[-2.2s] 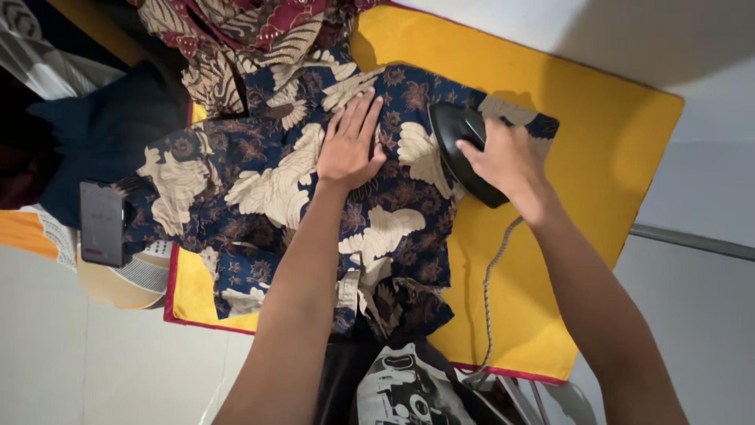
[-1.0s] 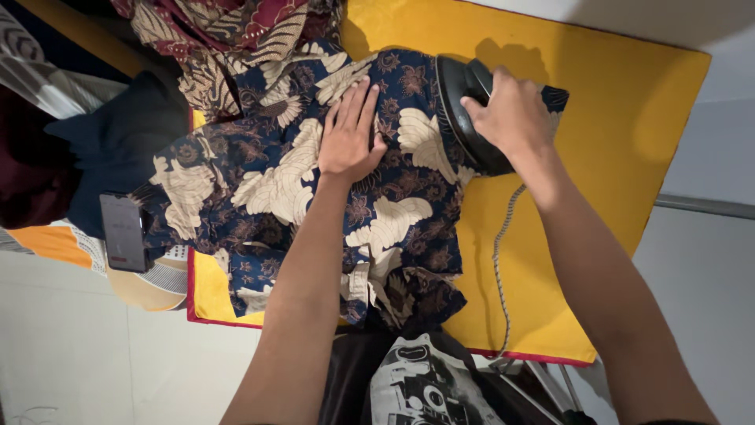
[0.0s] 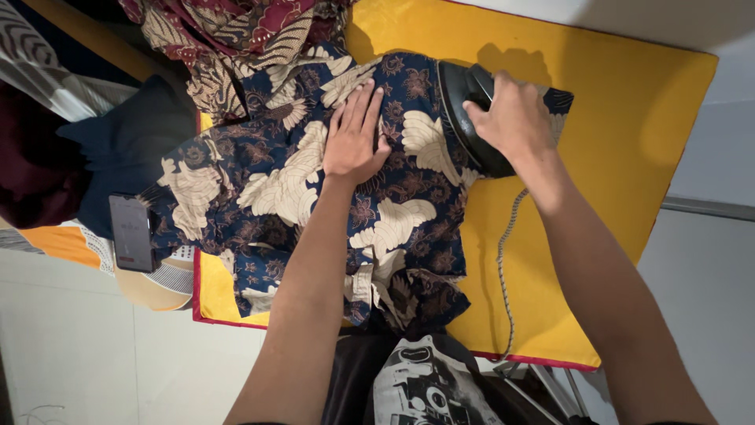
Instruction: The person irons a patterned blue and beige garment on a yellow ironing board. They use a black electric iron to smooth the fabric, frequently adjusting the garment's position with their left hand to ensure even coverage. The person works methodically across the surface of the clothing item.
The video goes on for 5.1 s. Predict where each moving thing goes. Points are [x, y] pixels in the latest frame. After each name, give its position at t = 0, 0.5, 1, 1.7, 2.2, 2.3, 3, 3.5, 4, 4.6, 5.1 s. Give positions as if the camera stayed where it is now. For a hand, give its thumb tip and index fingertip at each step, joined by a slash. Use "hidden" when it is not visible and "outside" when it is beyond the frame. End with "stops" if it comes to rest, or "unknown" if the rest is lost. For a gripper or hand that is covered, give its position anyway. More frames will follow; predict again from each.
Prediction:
black electric iron: [478, 119] [478, 119] [506, 125] [529, 129] [470, 124] [474, 113] [501, 124] [502, 123] [495, 125] [497, 121] [488, 121]
right hand: [469, 106]/[497, 94] [469, 106]/[501, 94] [500, 112]/[527, 98] [521, 130]/[542, 99] [466, 113]/[485, 92] [468, 100]/[493, 80] [495, 114]/[524, 92] [496, 113]/[524, 94] [489, 117]/[511, 98] [490, 113]/[508, 89] [475, 111]/[494, 83]

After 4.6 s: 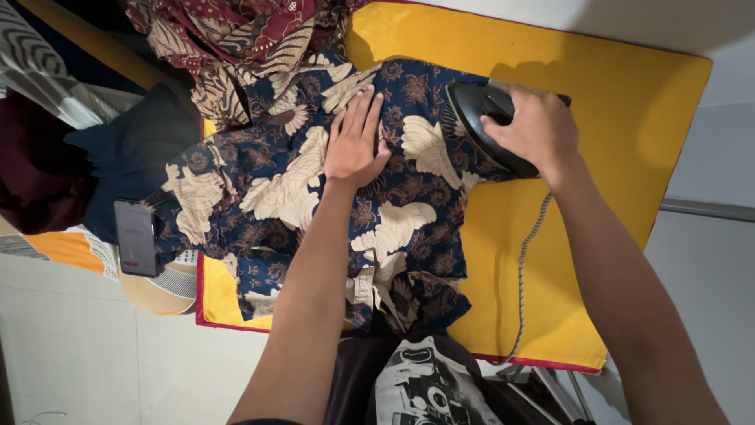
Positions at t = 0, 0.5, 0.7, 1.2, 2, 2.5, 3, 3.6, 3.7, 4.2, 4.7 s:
black electric iron: [494, 128] [490, 127] [483, 132] [482, 132] [470, 129] [467, 129] [550, 136] [606, 211] [606, 217] [641, 257] [641, 257]
blue and beige patterned shirt: [337, 191] [337, 191] [337, 191] [337, 191] [339, 190] [337, 191] [339, 190] [349, 182] [348, 181] [346, 166] [338, 176]
left hand: [381, 147]/[377, 95] [381, 147]/[377, 95] [380, 147]/[376, 96] [381, 149]/[378, 97] [383, 147]/[379, 96] [381, 147]/[378, 95] [382, 145]/[380, 94] [377, 138]/[374, 89] [378, 136]/[372, 88] [366, 255]/[362, 221] [342, 303]/[349, 268]
right hand: [487, 120]/[505, 97] [474, 118]/[491, 92] [472, 124]/[486, 98] [470, 134]/[486, 114] [459, 123]/[473, 102] [447, 117]/[467, 98] [538, 121]/[569, 111] [588, 176]/[621, 178] [586, 180]/[617, 179] [476, 231]/[487, 207] [426, 287]/[425, 269]

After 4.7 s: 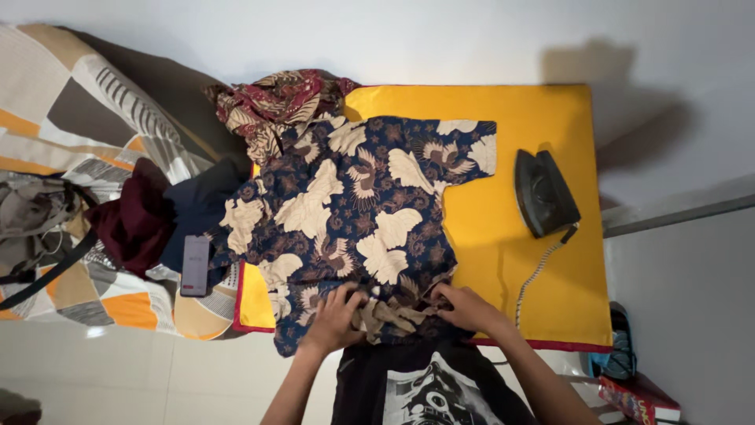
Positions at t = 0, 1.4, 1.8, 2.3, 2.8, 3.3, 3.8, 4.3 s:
black electric iron: [545, 194] [545, 194] [545, 194] [545, 194] [545, 194] [545, 194] [545, 194] [535, 217]
blue and beige patterned shirt: [354, 218] [353, 209] [354, 202] [382, 215] [419, 133] [342, 1] [396, 129] [391, 138]
left hand: [361, 332]/[366, 298] [362, 306]/[366, 287] [379, 275]/[378, 233] [255, 239]/[247, 218] [179, 57]/[178, 47] [181, 99]/[188, 73] [315, 229]/[321, 218] [333, 271]/[334, 256]
right hand: [437, 312]/[434, 296] [417, 317]/[405, 273] [433, 294]/[433, 276] [648, 332]/[663, 292] [741, 134]/[738, 124] [687, 91]/[669, 89] [542, 151]/[540, 140] [542, 202]/[558, 189]

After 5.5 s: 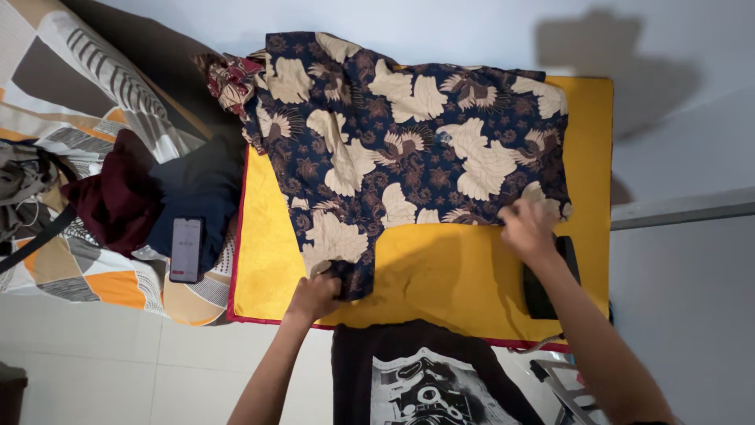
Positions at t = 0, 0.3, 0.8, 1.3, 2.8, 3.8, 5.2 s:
black electric iron: [551, 280] [551, 272] [547, 238] [415, 200] [487, 181] [458, 197] [444, 193]
left hand: [336, 299]/[333, 291] [382, 261]/[379, 248] [381, 245]/[376, 215] [377, 245]/[374, 215] [380, 246]/[376, 216] [227, 257]/[200, 244] [309, 232]/[288, 208]
right hand: [512, 226]/[509, 211] [547, 251]/[571, 249] [533, 236]/[550, 228] [402, 204]/[412, 189] [479, 173]/[492, 160] [450, 198]/[455, 186] [433, 190]/[444, 175]

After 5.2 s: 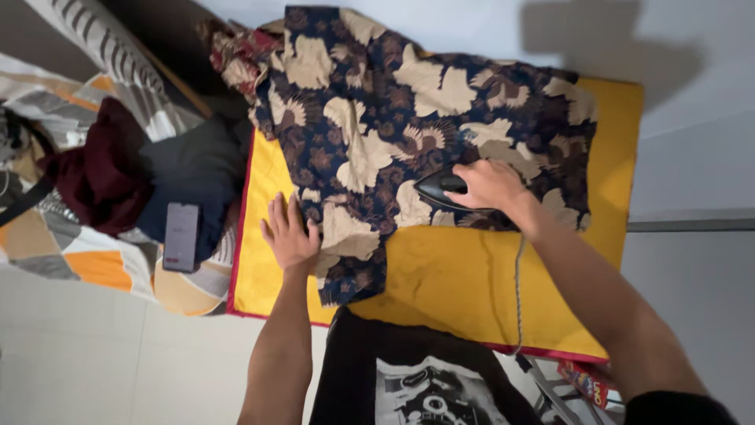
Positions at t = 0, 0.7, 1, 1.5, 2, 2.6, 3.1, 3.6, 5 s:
black electric iron: [458, 192] [424, 188] [479, 182] [565, 192] [552, 202] [431, 190] [431, 190] [431, 190] [554, 192]
right hand: [449, 191]/[462, 175] [413, 188]/[428, 175] [467, 174]/[485, 168] [558, 172]/[587, 171] [540, 190]/[561, 180] [571, 161]/[586, 156] [578, 199]/[590, 206] [570, 159]/[578, 157] [545, 188]/[572, 179]

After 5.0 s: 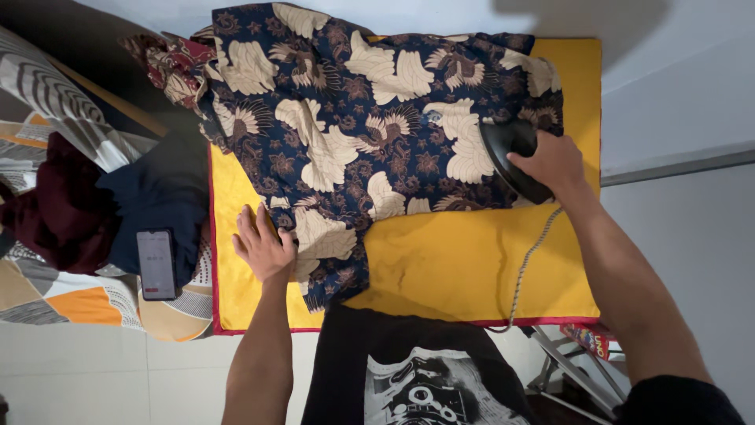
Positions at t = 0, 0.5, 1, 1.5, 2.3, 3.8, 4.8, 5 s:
black electric iron: [520, 159] [518, 162] [503, 156] [479, 152] [447, 159] [389, 170] [416, 171] [407, 167]
blue and beige patterned shirt: [381, 132] [381, 132] [381, 132] [381, 132] [381, 132] [372, 133] [368, 136] [366, 130]
left hand: [283, 231]/[259, 207] [284, 232]/[260, 207] [282, 231]/[259, 206] [283, 231]/[259, 206] [282, 232]/[256, 207] [260, 211]/[252, 209] [255, 212]/[246, 209] [240, 199]/[229, 201]
right hand: [509, 157]/[536, 144] [507, 161]/[534, 144] [493, 156]/[518, 140] [471, 147]/[490, 132] [434, 160]/[454, 145] [381, 177]/[395, 157] [398, 171]/[416, 153] [398, 171]/[414, 152]

